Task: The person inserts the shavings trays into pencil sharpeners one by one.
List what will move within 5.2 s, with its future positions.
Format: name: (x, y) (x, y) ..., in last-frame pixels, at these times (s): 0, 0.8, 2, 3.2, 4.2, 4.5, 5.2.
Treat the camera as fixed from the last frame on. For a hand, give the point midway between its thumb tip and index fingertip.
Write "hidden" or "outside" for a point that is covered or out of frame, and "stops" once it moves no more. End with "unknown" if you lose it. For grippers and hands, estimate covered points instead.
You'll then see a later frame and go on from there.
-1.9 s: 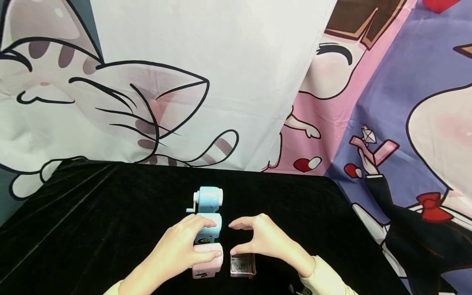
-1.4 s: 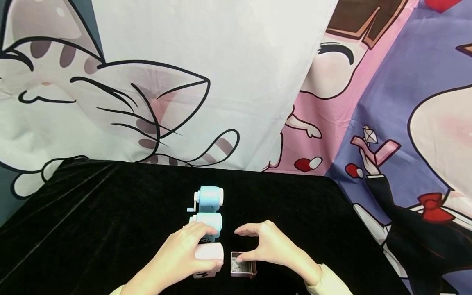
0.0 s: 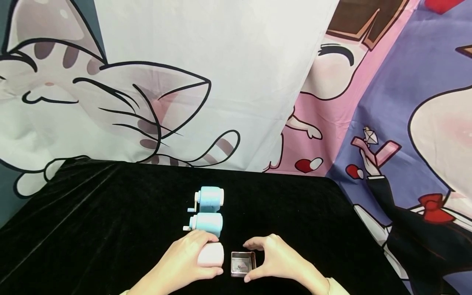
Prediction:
translucent pink shavings tray: (243, 264) (243, 264) (243, 264) (235, 262) (232, 261) (229, 262) (228, 262)
right hand: (244, 263) (245, 268) (245, 268) (237, 265) (233, 264) (230, 264) (226, 266)

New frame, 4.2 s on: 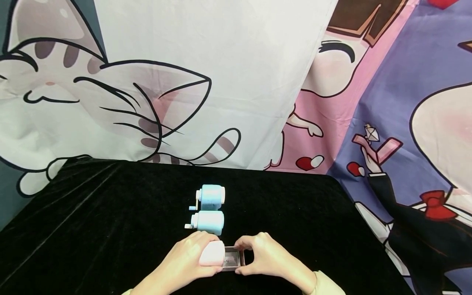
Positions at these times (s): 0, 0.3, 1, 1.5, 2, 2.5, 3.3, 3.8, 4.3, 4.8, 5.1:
right hand: (234, 262) (232, 262) (227, 263) (225, 263) (222, 264) (221, 264) (222, 263) (221, 264) (218, 264) stops

